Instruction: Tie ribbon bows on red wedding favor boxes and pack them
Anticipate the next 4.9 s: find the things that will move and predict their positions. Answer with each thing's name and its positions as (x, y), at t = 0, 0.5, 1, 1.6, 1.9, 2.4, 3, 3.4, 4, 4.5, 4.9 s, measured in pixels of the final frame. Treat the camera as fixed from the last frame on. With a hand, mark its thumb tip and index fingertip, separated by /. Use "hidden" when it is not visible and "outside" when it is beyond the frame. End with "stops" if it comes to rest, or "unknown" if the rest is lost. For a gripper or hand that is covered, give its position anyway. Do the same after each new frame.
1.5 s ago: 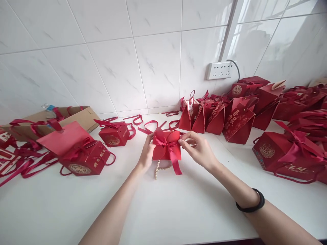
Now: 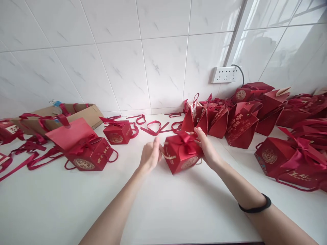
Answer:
red favor box with ribbon and gold rope handle: (182, 152) (178, 162) (178, 152) (178, 161) (181, 161) (175, 161) (172, 159) (171, 158) (171, 158) (170, 159) (170, 161)
left hand: (156, 134)/(162, 149) (150, 130)/(160, 139) (171, 143)/(167, 135) (162, 135)/(162, 135) (142, 128)/(141, 127) (136, 130)/(135, 125) (163, 140)/(160, 143) (162, 146)/(150, 155) (160, 145)/(151, 150) (160, 149)/(147, 152) (158, 151)/(149, 153)

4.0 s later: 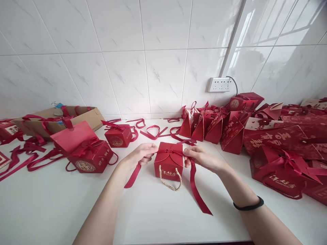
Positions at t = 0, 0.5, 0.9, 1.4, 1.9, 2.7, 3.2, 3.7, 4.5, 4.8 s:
red favor box with ribbon and gold rope handle: (169, 161) (169, 162) (169, 164) (179, 168) (183, 170) (182, 175) (183, 174) (182, 175) (181, 174) (179, 174)
left hand: (160, 148)/(151, 154) (159, 153)/(147, 155) (158, 155)/(148, 157) (167, 161)/(157, 165) (169, 166)/(158, 167) (178, 151)/(175, 155) (174, 147)/(172, 153) (174, 149)/(170, 155) (175, 147)/(175, 154) (173, 143)/(171, 145)
right hand: (181, 151)/(187, 162) (183, 154)/(188, 164) (185, 158)/(191, 166) (192, 152)/(192, 157) (183, 151)/(184, 159) (178, 154)/(177, 163) (178, 151)/(185, 164) (176, 158)/(177, 160) (177, 158)/(174, 161) (178, 156)/(176, 161)

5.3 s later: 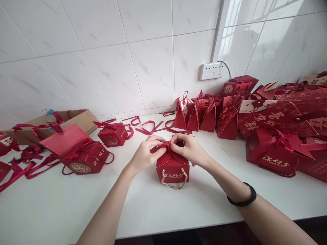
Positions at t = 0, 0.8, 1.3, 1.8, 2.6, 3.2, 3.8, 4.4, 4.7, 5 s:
left hand: (166, 148)/(168, 150) (167, 142)/(172, 147) (165, 144)/(167, 153) (161, 146)/(158, 158) (159, 151)/(152, 157) (160, 160)/(153, 162) (164, 157)/(156, 160) (163, 158)/(158, 159) (163, 156)/(154, 160) (163, 156)/(153, 161)
right hand: (170, 146)/(171, 148) (175, 144)/(173, 145) (173, 147)/(174, 151) (180, 146)/(182, 151) (174, 147)/(178, 153) (186, 152)/(182, 156) (184, 154)/(185, 156) (179, 148)/(194, 157) (179, 154)/(190, 159) (180, 157)/(190, 159)

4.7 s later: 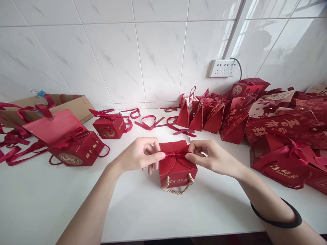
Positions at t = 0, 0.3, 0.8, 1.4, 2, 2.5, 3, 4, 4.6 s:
red favor box with ribbon and gold rope handle: (177, 165) (177, 165) (177, 165) (178, 166) (178, 168) (171, 166) (171, 166) (171, 168) (170, 170)
left hand: (166, 155)/(155, 158) (166, 155)/(154, 160) (164, 153)/(154, 163) (166, 160)/(155, 167) (164, 159)/(155, 166) (153, 125)/(152, 124) (144, 136)/(141, 129) (178, 143)/(172, 146) (176, 144)/(171, 150)
right hand: (184, 154)/(195, 161) (185, 158)/(196, 161) (186, 156)/(199, 162) (187, 154)/(200, 161) (193, 160)/(205, 162) (205, 158)/(192, 157) (209, 170)/(201, 167) (180, 148)/(191, 160) (184, 172)/(196, 183)

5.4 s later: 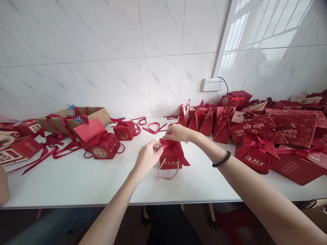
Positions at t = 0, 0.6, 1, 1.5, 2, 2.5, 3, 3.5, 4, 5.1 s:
red favor box with ribbon and gold rope handle: (171, 154) (172, 153) (172, 153) (171, 154) (171, 154) (171, 154) (172, 154) (172, 152) (174, 160) (174, 163)
left hand: (164, 147)/(162, 149) (170, 156)/(172, 155) (176, 160)/(176, 157) (177, 163)/(177, 152) (177, 165)/(177, 152) (156, 146)/(160, 142) (166, 142)/(165, 144) (165, 140)/(163, 143) (169, 147)/(168, 149) (166, 148)/(163, 153)
right hand: (163, 138)/(169, 141) (163, 140)/(166, 143) (164, 142)/(168, 142) (167, 143)/(168, 145) (165, 142)/(166, 145) (176, 134)/(178, 138) (176, 139)/(177, 143) (177, 141)/(180, 143) (182, 150)/(185, 150) (178, 146)/(187, 149)

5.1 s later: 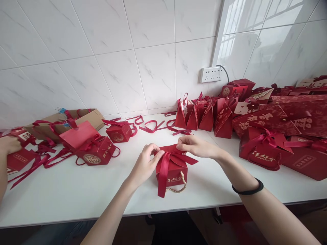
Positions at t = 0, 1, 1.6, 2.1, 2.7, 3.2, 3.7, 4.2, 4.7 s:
left hand: (162, 150)/(160, 156) (171, 153)/(170, 157) (172, 156)/(170, 158) (170, 155)/(170, 157) (159, 155)/(159, 159) (160, 154)/(161, 159) (156, 151)/(156, 157) (155, 157)/(157, 156) (159, 153)/(160, 151)
right hand: (175, 147)/(185, 150) (171, 145)/(182, 152) (169, 153)/(180, 157) (172, 148)/(181, 154) (176, 152)/(179, 154) (180, 151)/(183, 153) (180, 150)/(179, 151) (176, 145)/(180, 152) (177, 147)/(181, 152)

